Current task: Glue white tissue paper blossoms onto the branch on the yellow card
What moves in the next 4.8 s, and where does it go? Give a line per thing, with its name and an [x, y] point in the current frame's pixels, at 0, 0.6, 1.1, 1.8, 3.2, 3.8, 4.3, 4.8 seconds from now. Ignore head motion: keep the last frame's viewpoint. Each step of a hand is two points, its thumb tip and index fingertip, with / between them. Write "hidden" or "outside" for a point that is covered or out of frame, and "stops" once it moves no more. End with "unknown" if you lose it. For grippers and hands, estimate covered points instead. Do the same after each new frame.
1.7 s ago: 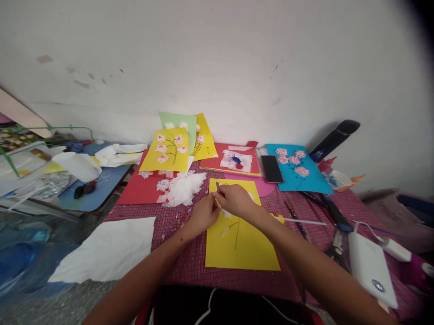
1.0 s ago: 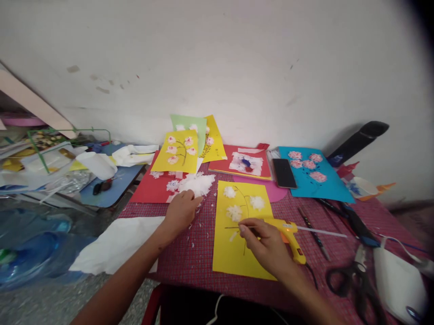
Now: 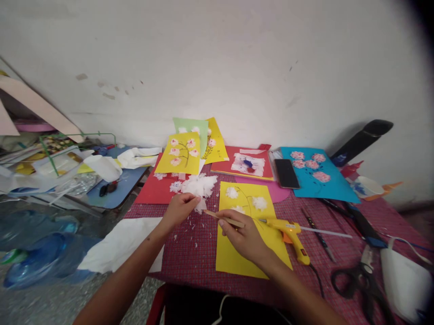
wooden-handled pointed craft tool: [224, 218] [227, 216] [228, 219] [230, 207] [233, 210] hidden hidden hidden
small white tissue piece: [201, 205] [201, 206] [206, 210] [226, 213] hidden hidden hidden hidden
left hand: [199, 198]/[196, 207] [198, 196]/[197, 203] [204, 203]/[203, 211] [222, 220]/[224, 216] [230, 219]/[231, 218] [229, 218]/[230, 217] unknown
right hand: [221, 221]/[215, 218] [224, 217]/[219, 215] [226, 221]/[221, 220] [229, 202]/[230, 210] [233, 213]/[236, 215] [233, 214]/[235, 215] [232, 217]/[232, 217] [232, 213]/[236, 215]

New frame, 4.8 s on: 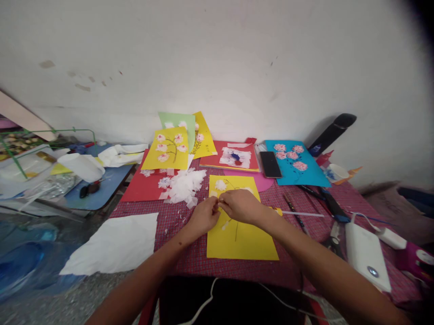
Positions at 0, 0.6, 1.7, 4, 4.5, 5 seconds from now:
wooden-handled pointed craft tool: hidden [225, 200] [237, 194] hidden hidden [254, 236]
left hand: [215, 211]/[218, 209] [217, 211]/[219, 214] [216, 213]/[219, 215] [211, 195]/[212, 197] stops
right hand: [221, 203]/[225, 205] [223, 201]/[225, 204] [237, 194]/[235, 196] unknown

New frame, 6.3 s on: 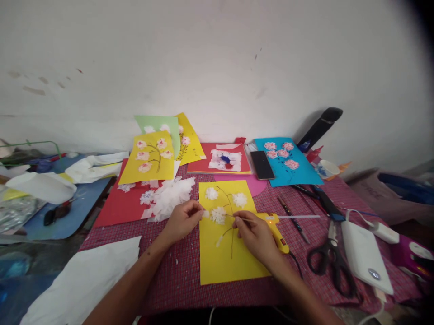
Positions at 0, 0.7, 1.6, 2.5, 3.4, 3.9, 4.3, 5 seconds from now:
wooden-handled pointed craft tool: [241, 218] [240, 216] [242, 222] [239, 221] [233, 255] [235, 264] [237, 270] [237, 270]
right hand: [236, 218]/[232, 218] [236, 216]/[233, 214] [236, 222]/[233, 223] [233, 221]/[231, 222] [243, 271]/[230, 265] [247, 274]/[232, 267] [274, 237]/[277, 229] [276, 238]/[272, 227]

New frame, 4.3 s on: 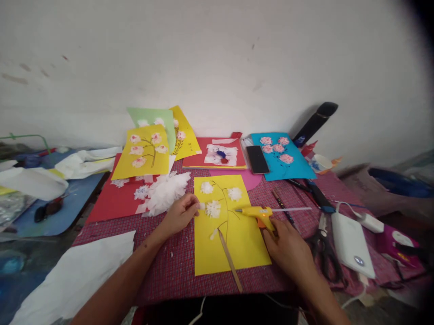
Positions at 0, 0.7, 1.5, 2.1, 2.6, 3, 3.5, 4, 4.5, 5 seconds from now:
yellow hot glue gun: [261, 216] [272, 214] [243, 209] [237, 206] [236, 206] [236, 206] [236, 206] [229, 208] [263, 212] [261, 213]
right hand: [268, 230]/[270, 222] [268, 230]/[266, 220] [244, 219]/[242, 219] [239, 214]/[236, 215] [239, 213]/[236, 215] [236, 213]/[237, 213] [236, 213]/[240, 213] [240, 212]/[240, 212] [261, 218]/[267, 227] [255, 229]/[259, 228]

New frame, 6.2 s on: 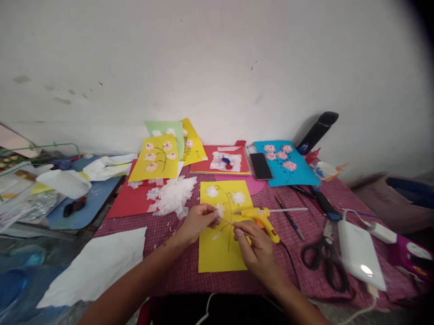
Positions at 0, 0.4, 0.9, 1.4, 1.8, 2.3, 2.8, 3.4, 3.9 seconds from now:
wooden-handled pointed craft tool: [239, 229] [239, 232] [245, 217] [240, 209] [239, 209] [236, 208] [234, 209] [233, 209] [241, 212]
small white tissue piece: [220, 212] [220, 219] [228, 215] [227, 212] [220, 212] [220, 212] hidden hidden hidden
left hand: [220, 213]/[218, 213] [220, 221]/[221, 219] [226, 215]/[229, 216] [225, 212]/[225, 215] [215, 222]/[215, 205] stops
right hand: [240, 233]/[233, 227] [241, 237]/[235, 232] [244, 220]/[239, 220] [237, 209]/[232, 212] [236, 207]/[232, 211] [234, 206]/[230, 210] [231, 207]/[227, 210] [229, 208]/[225, 211] [243, 214]/[237, 213]

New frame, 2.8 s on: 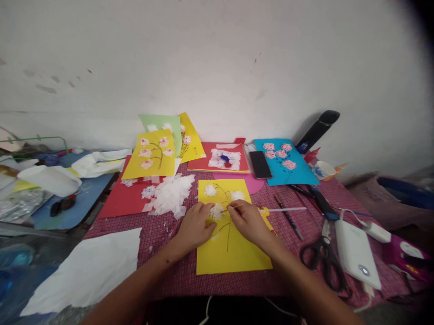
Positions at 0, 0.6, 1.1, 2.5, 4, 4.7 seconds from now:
wooden-handled pointed craft tool: [234, 209] [232, 209] [242, 212] hidden [238, 236] [225, 254]
narrow white tissue scrap: [214, 237] [214, 237] [214, 237] [205, 218] [206, 218] [197, 214]
left hand: [213, 223]/[215, 206] [213, 223]/[214, 206] [211, 221]/[214, 206] [203, 221]/[203, 223] [202, 219]/[203, 222] [195, 216]/[195, 220]
right hand: [231, 207]/[226, 210] [228, 209]/[224, 211] [244, 215]/[238, 214] unknown

